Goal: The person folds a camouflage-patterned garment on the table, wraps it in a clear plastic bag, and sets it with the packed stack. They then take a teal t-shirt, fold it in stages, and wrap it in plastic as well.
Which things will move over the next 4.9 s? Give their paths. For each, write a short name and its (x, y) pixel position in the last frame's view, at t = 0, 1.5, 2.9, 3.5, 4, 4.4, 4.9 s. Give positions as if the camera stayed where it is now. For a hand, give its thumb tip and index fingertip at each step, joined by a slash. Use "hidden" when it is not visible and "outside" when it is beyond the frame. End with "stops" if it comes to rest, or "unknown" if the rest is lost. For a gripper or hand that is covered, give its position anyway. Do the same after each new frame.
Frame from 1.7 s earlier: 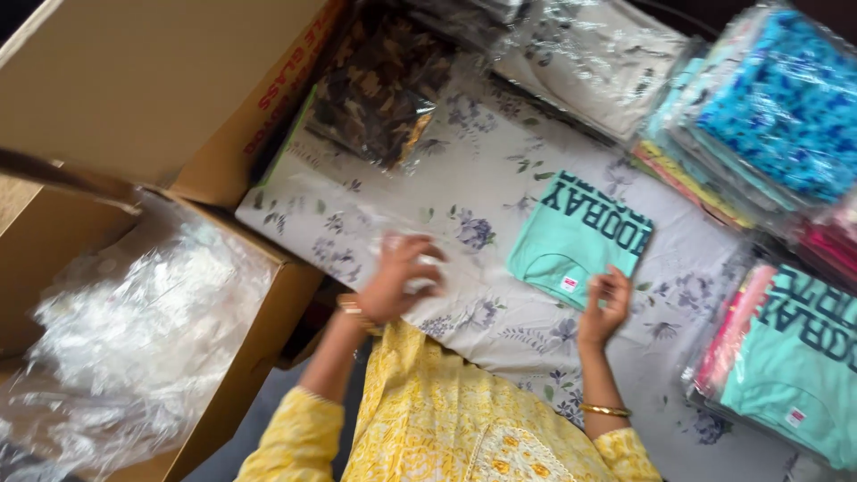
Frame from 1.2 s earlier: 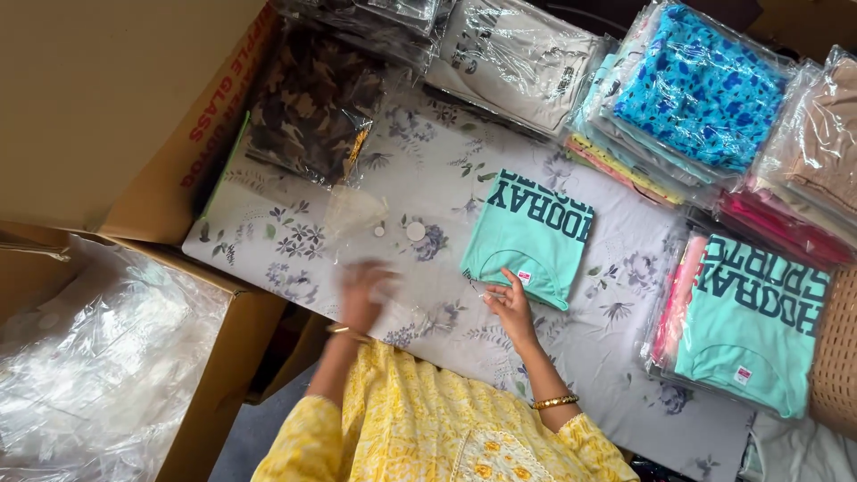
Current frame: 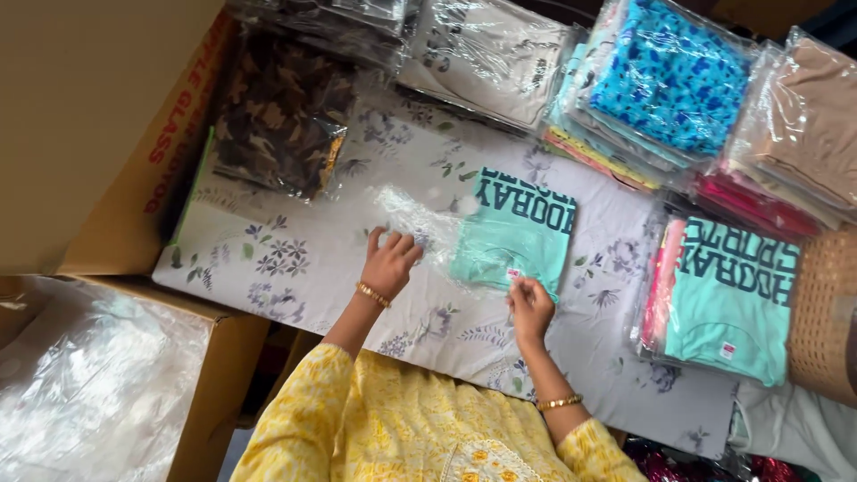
teal printed t-shirt: (514, 236) (587, 273) (505, 236) (562, 251) (556, 268) (522, 277) (520, 289)
clear plastic bag: (435, 248) (465, 248) (479, 255) (491, 265) (487, 271) (480, 253) (455, 218)
left hand: (406, 254)/(417, 254) (440, 299)/(447, 238) (496, 274)/(493, 245) (465, 296)/(469, 280) (469, 281)/(472, 281) (469, 284)/(473, 285) (461, 262)/(485, 253)
right hand: (509, 287)/(510, 281) (606, 291)/(617, 265) (491, 286)/(510, 262) (558, 286)/(580, 254) (553, 308)/(575, 279) (529, 326)/(541, 297) (530, 331)/(531, 296)

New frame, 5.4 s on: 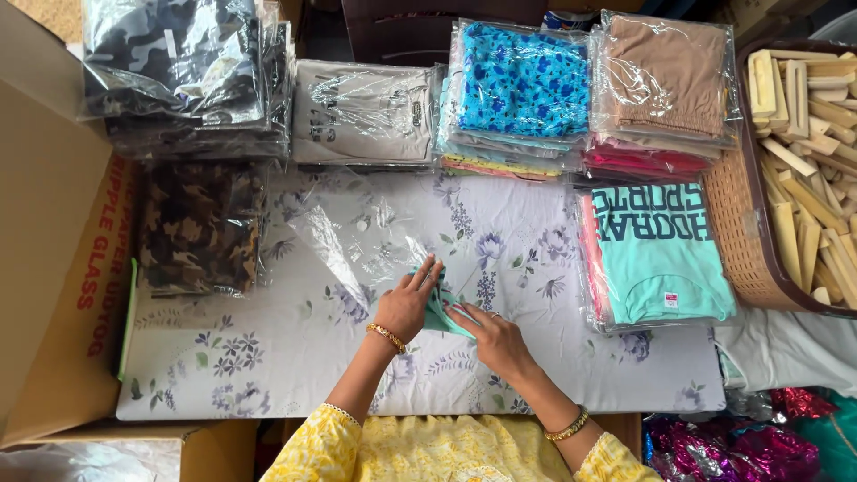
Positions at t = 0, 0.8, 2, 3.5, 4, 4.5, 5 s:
teal printed t-shirt: (449, 311) (447, 267) (466, 252) (475, 292) (473, 291) (482, 289) (483, 286)
clear plastic bag: (368, 241) (418, 229) (476, 247) (477, 266) (473, 263) (476, 262) (473, 269)
left hand: (415, 305)/(440, 260) (438, 296)/(459, 272) (469, 346)/(443, 298) (460, 347)/(436, 306) (458, 346)/(432, 307) stops
right hand: (482, 331)/(454, 304) (470, 314)/(464, 284) (490, 298)/(476, 265) (518, 311)/(519, 294) (487, 341)/(498, 297) (485, 328)/(474, 312) (478, 303)/(478, 275)

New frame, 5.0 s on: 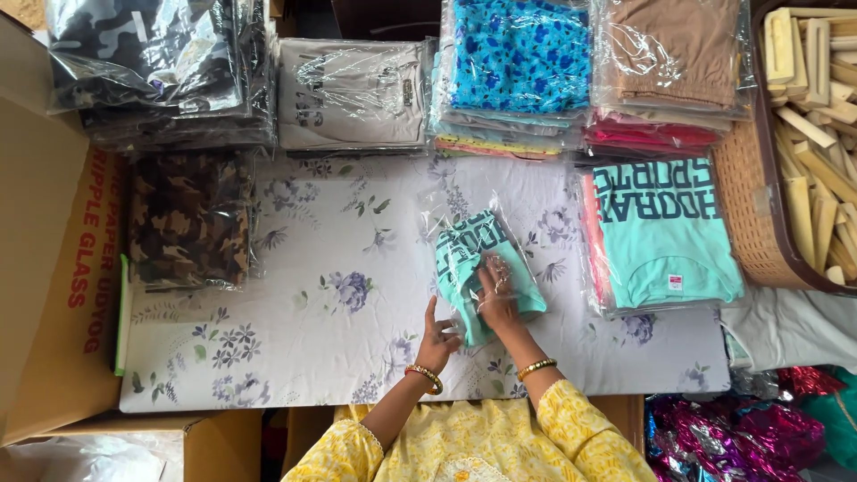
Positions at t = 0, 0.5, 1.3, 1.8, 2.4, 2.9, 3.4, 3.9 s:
left hand: (459, 339)/(432, 297) (444, 327)/(430, 299) (439, 309)/(435, 301) (450, 312)/(441, 298) (447, 316)/(431, 297) (444, 315)/(429, 298) (444, 316)/(445, 317) (442, 316)/(448, 317)
right hand: (482, 289)/(481, 261) (443, 303)/(442, 283) (469, 276)/(475, 271) (456, 280)/(447, 267) (454, 272)/(455, 255) (464, 272)/(466, 260) (447, 287)/(449, 268) (462, 272)/(463, 246)

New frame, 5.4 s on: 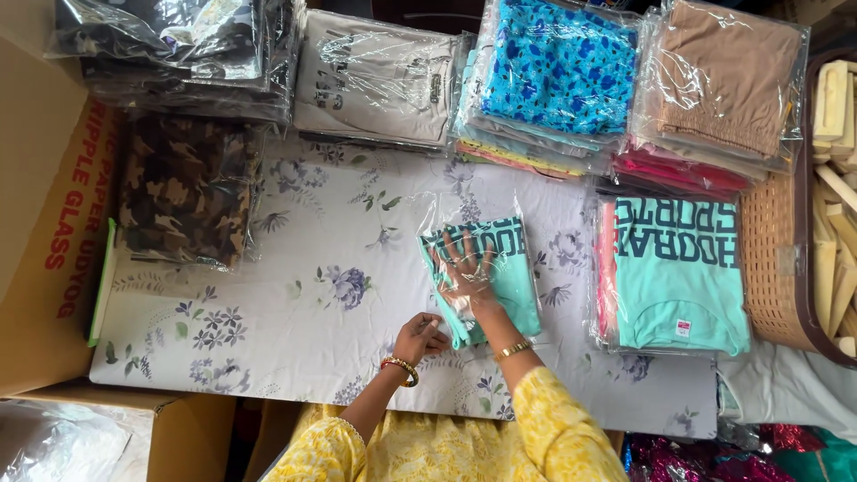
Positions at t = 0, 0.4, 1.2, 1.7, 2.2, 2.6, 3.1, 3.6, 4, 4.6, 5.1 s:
teal printed t-shirt: (482, 281) (485, 279) (482, 271) (467, 263) (460, 240) (461, 242) (464, 243) (458, 246) stops
clear plastic bag: (477, 268) (480, 270) (478, 263) (466, 269) (463, 259) stops
left hand: (435, 320)/(440, 321) (433, 319)/(439, 321) (442, 342)/(430, 317) (436, 356)/(426, 331) (438, 358)/(428, 331) (438, 359)/(427, 332) (439, 357)/(427, 327) (432, 361)/(416, 316) (430, 362)/(415, 317) (432, 360)/(418, 314) (455, 316)/(458, 287)
right hand: (442, 286)/(434, 247) (464, 310)/(474, 271) (459, 306)/(476, 268) (440, 306)/(449, 264) (435, 287)/(440, 245) (456, 288)/(473, 249) (450, 277)/(469, 238) (422, 295)/(427, 251) (426, 305)/(424, 262) (457, 288)/(472, 253) (499, 319)/(489, 309)

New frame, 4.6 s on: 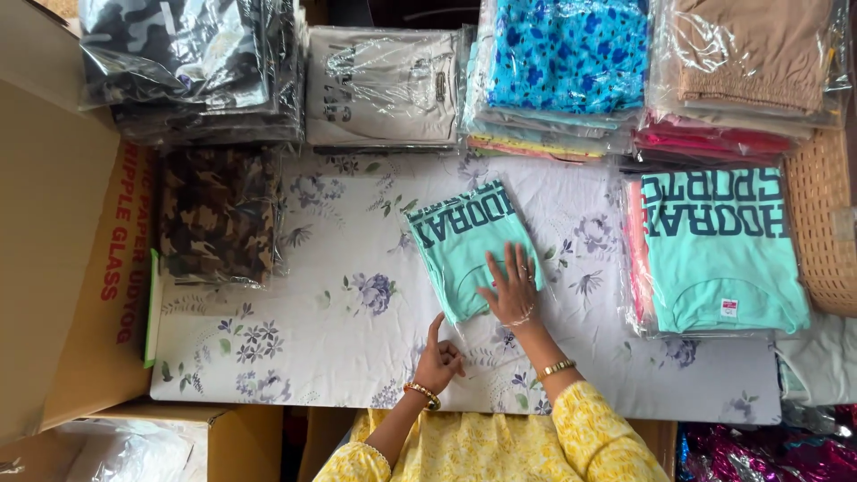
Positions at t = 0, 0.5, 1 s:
left hand: (458, 360)/(441, 315) (475, 315)/(475, 286) (472, 273)/(470, 246)
right hand: (477, 287)/(489, 250) (520, 315)/(509, 306) (488, 264)/(489, 239)

